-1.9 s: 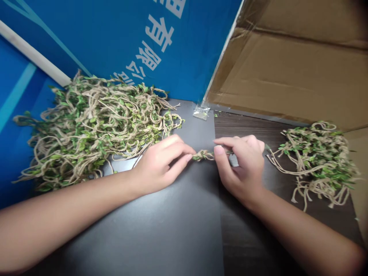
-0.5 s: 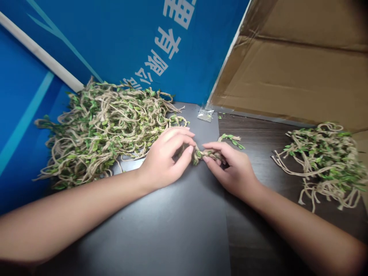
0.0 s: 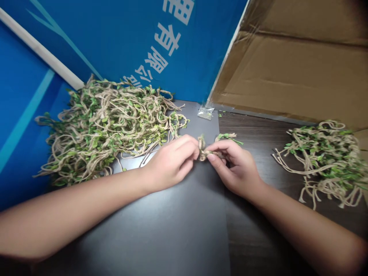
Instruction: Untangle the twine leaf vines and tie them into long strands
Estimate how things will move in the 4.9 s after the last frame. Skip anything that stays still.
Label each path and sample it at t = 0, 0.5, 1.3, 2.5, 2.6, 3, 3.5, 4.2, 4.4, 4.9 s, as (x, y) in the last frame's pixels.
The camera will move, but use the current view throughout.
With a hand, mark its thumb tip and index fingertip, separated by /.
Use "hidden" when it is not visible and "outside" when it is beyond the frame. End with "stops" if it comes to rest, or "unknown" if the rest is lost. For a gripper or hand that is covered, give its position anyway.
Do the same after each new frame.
left hand: (194, 158)/(197, 161) (183, 146)/(194, 150) (199, 160)/(202, 157) (197, 161)/(197, 163) (198, 160)/(196, 164) (197, 159)/(194, 164) (197, 155)/(194, 160) (197, 158)/(193, 163) (198, 161)/(194, 163) (196, 158)/(193, 160)
right hand: (208, 157)/(207, 152) (206, 161)/(203, 156) (207, 159)/(204, 157) (203, 168)/(201, 167) (204, 168)/(201, 168) (202, 166)/(201, 162) (205, 162)/(203, 162) (203, 163)/(202, 163) (204, 165)/(203, 164) (204, 159)/(206, 162)

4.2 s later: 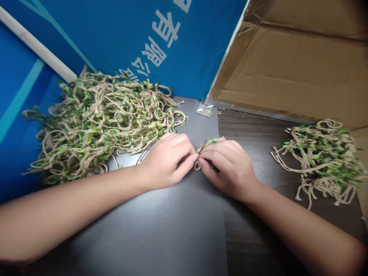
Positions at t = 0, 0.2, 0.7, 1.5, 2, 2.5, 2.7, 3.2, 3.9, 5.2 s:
left hand: (196, 156)/(191, 161) (197, 159)/(193, 161) (194, 156)/(192, 158) (195, 159)/(193, 162) (191, 162)/(193, 166) (193, 157)/(191, 161) (193, 156)/(190, 159) (191, 154)/(187, 159) stops
right hand: (201, 161)/(201, 161) (202, 163)/(202, 162) (203, 158)/(204, 160) (203, 163)/(201, 165) (205, 163)/(201, 165) (200, 163)/(199, 162) (200, 163)/(200, 164) (202, 161)/(201, 163) (198, 165)/(198, 153) (207, 166)/(207, 165)

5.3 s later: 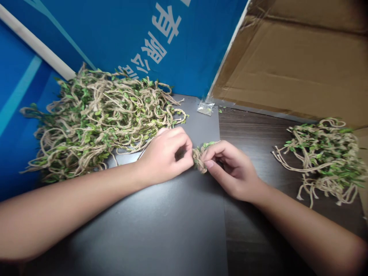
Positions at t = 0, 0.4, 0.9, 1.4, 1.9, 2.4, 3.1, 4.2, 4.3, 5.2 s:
knotted twine leaf vine strand: (200, 157) (199, 149) (199, 151) (198, 154) (222, 162) (244, 131) (198, 147) (199, 153) (200, 154) (210, 140)
left hand: (190, 152)/(188, 156) (188, 149)/(186, 154) (186, 147)/(185, 152) (184, 144)/(182, 148) (183, 145)/(182, 149) (182, 146)/(181, 149) (186, 143)/(185, 147) (202, 162)/(198, 150) (199, 158)/(198, 155) (171, 125)/(176, 126)
right hand: (206, 164)/(205, 163) (200, 161)/(207, 168) (196, 166)/(206, 161) (198, 190)/(220, 191) (230, 205)/(216, 174) (310, 105)/(303, 81) (197, 169)/(196, 160) (209, 156)/(202, 156) (209, 157)/(203, 155) (220, 138)/(218, 141)

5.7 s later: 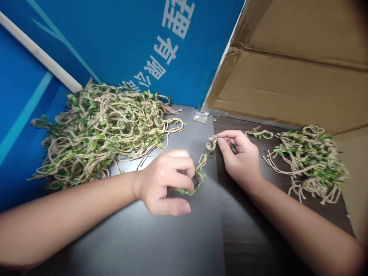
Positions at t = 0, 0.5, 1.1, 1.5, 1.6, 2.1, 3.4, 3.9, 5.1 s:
knotted twine leaf vine strand: (210, 146) (201, 159) (197, 159) (197, 169) (195, 173) (198, 166) (204, 168) (200, 161) (201, 147)
left hand: (197, 204)/(194, 192) (200, 171)/(199, 161) (198, 165)/(197, 163) (193, 168)/(198, 170) (190, 162)/(200, 159) (193, 160)/(196, 161) (194, 172)/(212, 157) (184, 157)/(190, 151) (181, 141)/(178, 148)
right hand: (219, 140)/(216, 138) (202, 164)/(200, 160) (204, 165)/(196, 161) (204, 165)/(198, 162) (203, 173)/(197, 168) (203, 172)/(198, 160) (199, 175)/(200, 154) (200, 172)/(197, 154) (229, 138)/(223, 144)

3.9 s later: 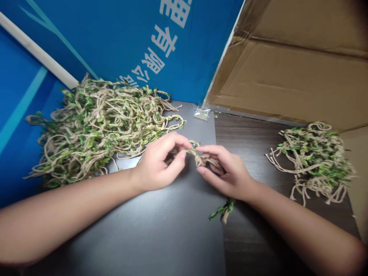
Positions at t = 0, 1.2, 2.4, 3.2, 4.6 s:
knotted twine leaf vine strand: (201, 159) (201, 145) (200, 152) (197, 161) (195, 163)
left hand: (184, 155)/(190, 149) (180, 138)/(177, 146) (194, 158)/(190, 155) (197, 168)/(196, 160) (192, 163)/(194, 162)
right hand: (201, 170)/(197, 152) (231, 135)/(225, 141) (206, 157)/(210, 157) (207, 162)/(206, 163) (197, 169)/(198, 166)

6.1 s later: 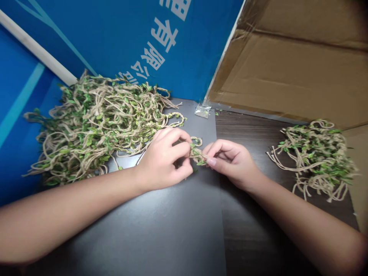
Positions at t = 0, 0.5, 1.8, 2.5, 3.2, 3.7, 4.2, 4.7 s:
left hand: (188, 157)/(185, 161) (187, 158)/(185, 161) (182, 152)/(179, 156) (192, 161)/(189, 165) (194, 161)/(197, 158) (199, 165)/(196, 163) (196, 163)/(192, 165) (197, 163)/(194, 160)
right hand: (205, 160)/(210, 160) (200, 164)/(204, 157) (221, 153)/(203, 148) (205, 156)/(203, 151) (204, 160)/(200, 164) (206, 165)/(203, 164) (204, 163)/(199, 159) (202, 164)/(203, 166)

